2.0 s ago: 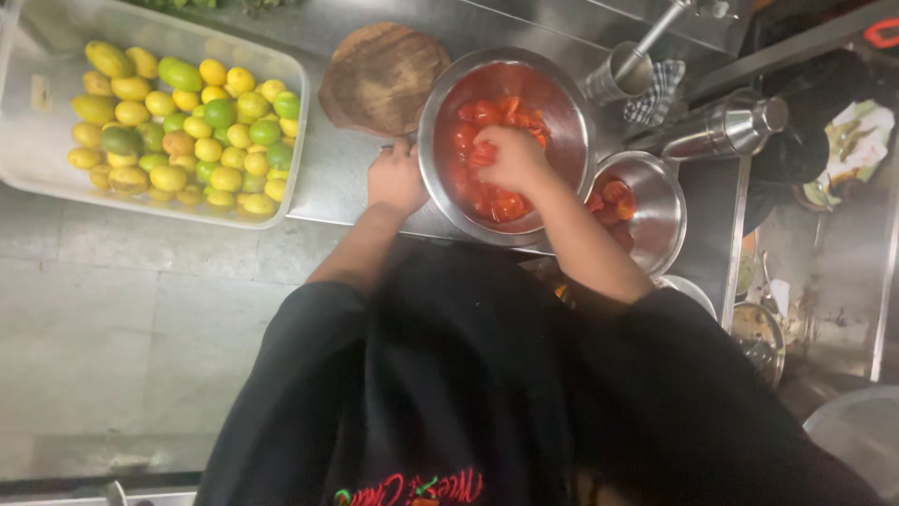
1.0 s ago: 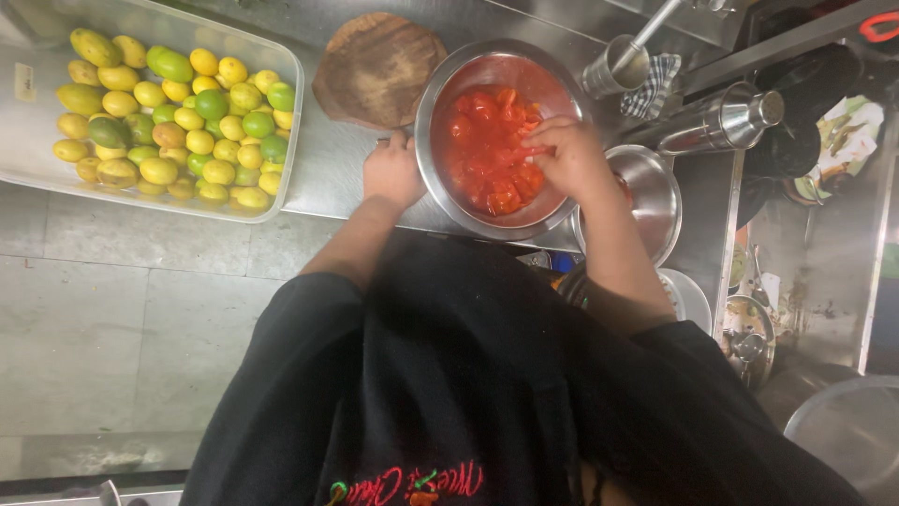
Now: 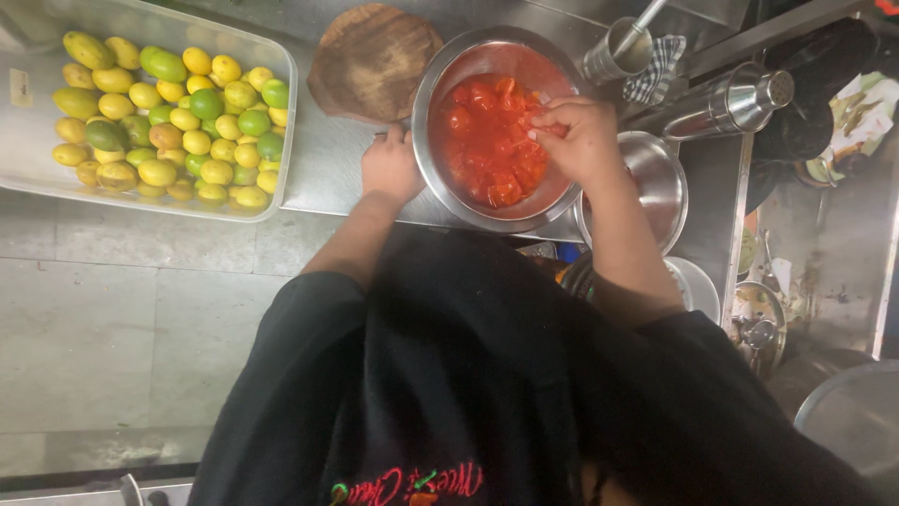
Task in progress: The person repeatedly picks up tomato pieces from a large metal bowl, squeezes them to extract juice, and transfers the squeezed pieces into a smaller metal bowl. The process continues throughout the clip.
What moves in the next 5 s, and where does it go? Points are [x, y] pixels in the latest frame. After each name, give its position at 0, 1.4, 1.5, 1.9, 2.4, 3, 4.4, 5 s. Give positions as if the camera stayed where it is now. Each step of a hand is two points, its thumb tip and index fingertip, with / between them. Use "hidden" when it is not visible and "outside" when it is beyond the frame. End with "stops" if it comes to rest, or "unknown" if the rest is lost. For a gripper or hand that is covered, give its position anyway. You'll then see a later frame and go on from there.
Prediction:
red tomato piece: [553, 128] [619, 167] [609, 165] [609, 165] [609, 165] [609, 165] hidden hidden
right hand: [531, 133]/[536, 119] [625, 164]/[640, 154] [649, 157]/[655, 151] [564, 146]/[568, 142] [451, 125]/[454, 103] [473, 115]/[473, 112] [470, 147]/[471, 144] [507, 141]/[507, 136]

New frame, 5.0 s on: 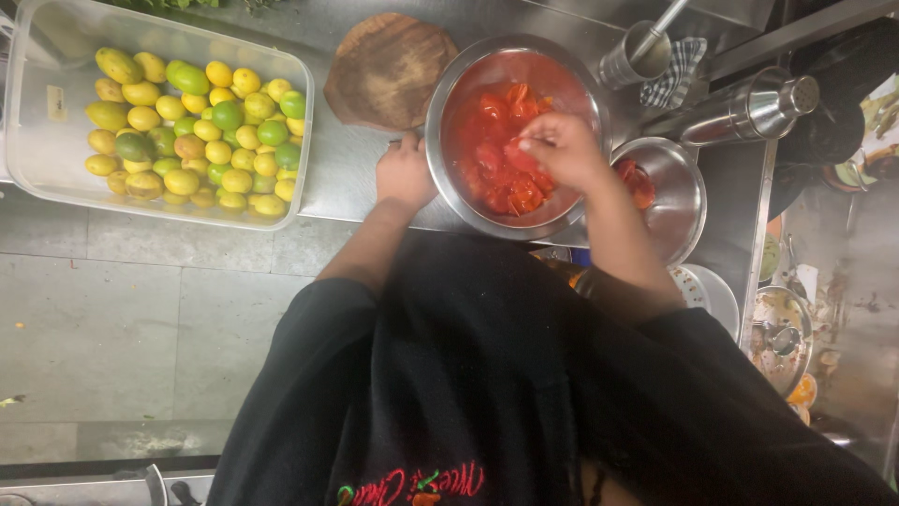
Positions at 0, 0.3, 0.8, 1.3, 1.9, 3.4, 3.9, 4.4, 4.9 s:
red tomato piece: hidden hidden hidden hidden [490, 186] [524, 187] [493, 185] [484, 190] [519, 170]
right hand: [524, 146]/[524, 141] [535, 129]/[538, 108] [484, 158]/[481, 126] [487, 188]/[487, 164] [483, 196]/[483, 176] [531, 183]/[518, 182] [485, 195]/[487, 165] [487, 197]/[476, 179] [510, 182]/[513, 163]

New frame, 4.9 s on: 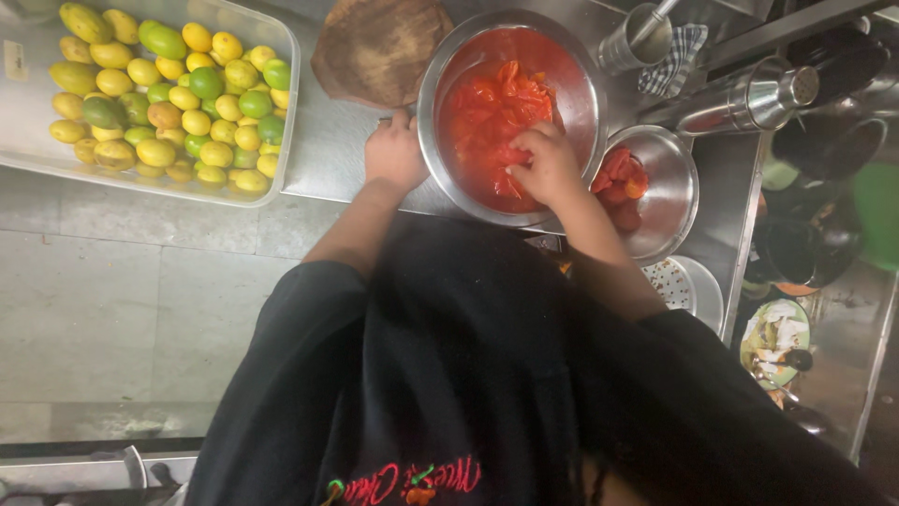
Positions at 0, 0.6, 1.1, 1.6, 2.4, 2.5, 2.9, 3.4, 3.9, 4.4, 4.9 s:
red tomato piece: [520, 156] [559, 150] [512, 145] [578, 135] [564, 107] [579, 84] [557, 123] [532, 159] [621, 135] [625, 173] [625, 173]
left hand: [429, 143]/[417, 132] [431, 143]/[419, 133] [430, 140]/[420, 128] [432, 140]/[423, 129] [403, 131]/[391, 120] [396, 137]/[385, 121] [403, 153]/[395, 138] [409, 145]/[397, 138] [398, 128]/[383, 111] [416, 125]/[405, 111] [419, 130]/[404, 103]
right hand: [510, 168]/[515, 148] [550, 147]/[545, 143] [515, 162]/[511, 138] [571, 149]/[576, 126] [543, 119]/[546, 104] [564, 103]/[555, 90] [537, 148]/[534, 133] [533, 163]/[525, 149] [646, 133]/[650, 110] [536, 130]/[536, 119] [500, 117]/[502, 110]

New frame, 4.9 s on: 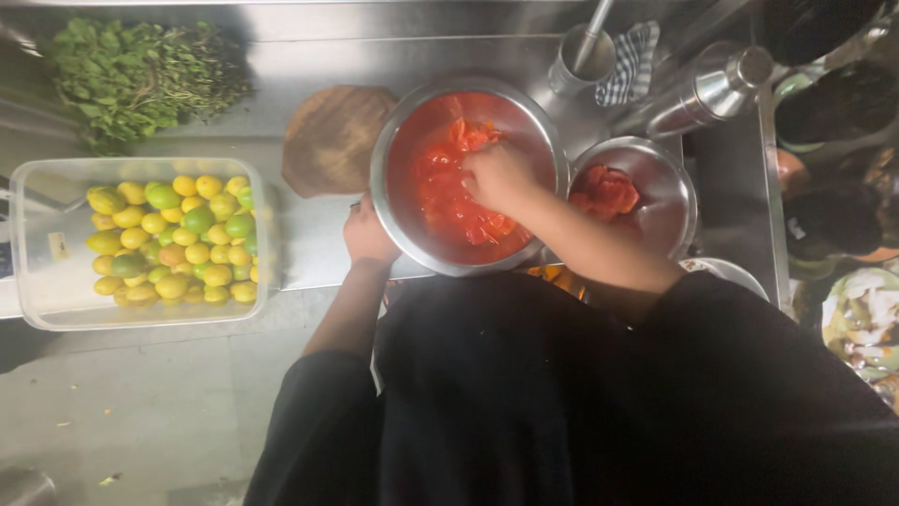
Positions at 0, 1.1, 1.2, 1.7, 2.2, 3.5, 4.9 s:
left hand: [402, 213]/[383, 193] [403, 206]/[392, 194] [404, 206]/[395, 199] [403, 205]/[393, 195] [410, 205]/[392, 186] [407, 203]/[396, 187] [430, 200]/[407, 175]
right hand: [468, 181]/[469, 174] [447, 166]/[433, 139] [453, 176]/[443, 149] [467, 187]/[465, 170] [498, 207]/[503, 195] [497, 205]/[496, 185] [516, 197]/[515, 183]

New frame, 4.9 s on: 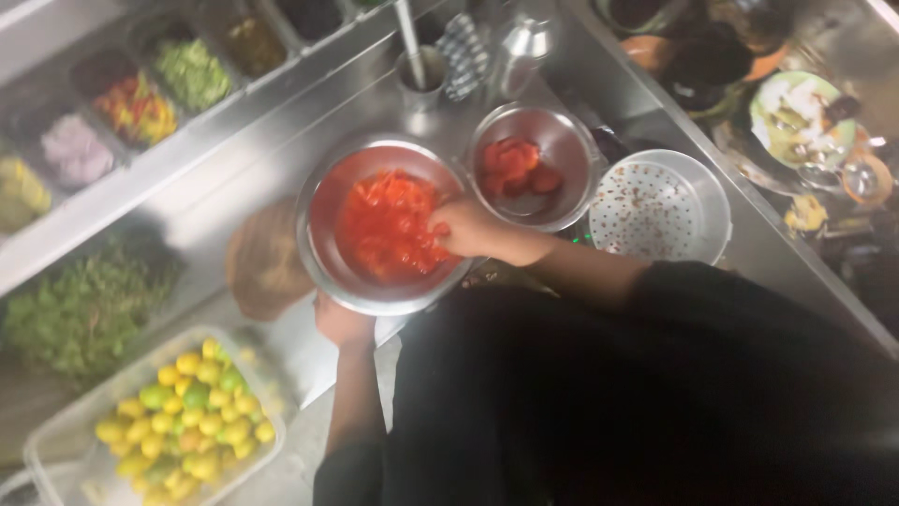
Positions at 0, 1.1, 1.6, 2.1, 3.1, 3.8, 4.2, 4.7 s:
red tomato piece: [440, 231] [439, 230] [445, 240] [515, 154] [507, 156] [507, 156] [507, 156] hidden
left hand: [374, 280]/[343, 271] [378, 280]/[350, 272] [375, 284]/[345, 280] [372, 293]/[347, 291] [368, 294]/[352, 285] [366, 297]/[354, 297] [361, 297]/[351, 298] [356, 296]/[349, 294]
right hand: [438, 239]/[430, 229] [449, 239]/[437, 233] [449, 244]/[438, 241] [511, 167]/[502, 149] [419, 248]/[405, 236] [441, 206]/[434, 203] [408, 247]/[393, 230] [413, 264]/[410, 253]

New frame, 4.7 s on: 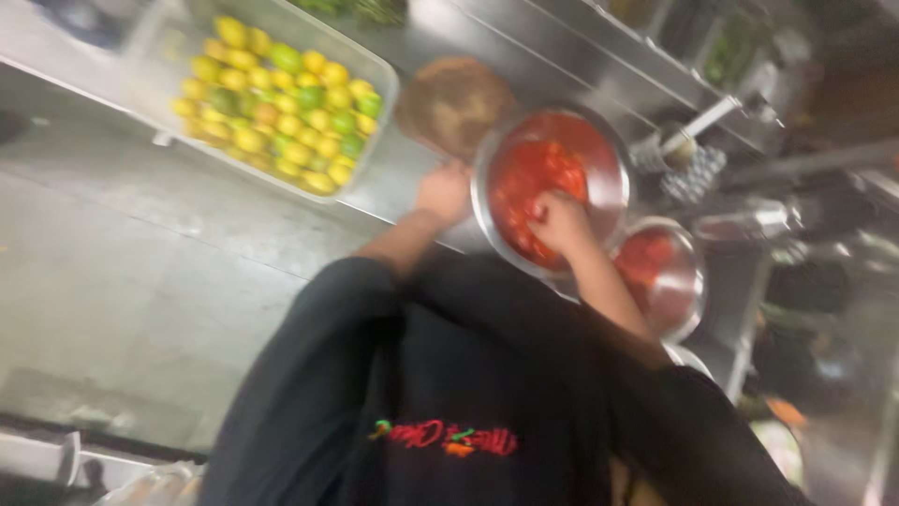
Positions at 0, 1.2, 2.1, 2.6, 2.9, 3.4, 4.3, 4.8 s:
red tomato piece: hidden [529, 214] [531, 202] [527, 209] [570, 207] [581, 211] [608, 192] hidden
right hand: [529, 220]/[539, 212] [521, 224]/[533, 199] [579, 201]/[580, 178] [527, 220]/[534, 199] [566, 219]/[559, 192] [564, 217]/[566, 203] [598, 183]/[598, 173] [593, 206]/[600, 189]

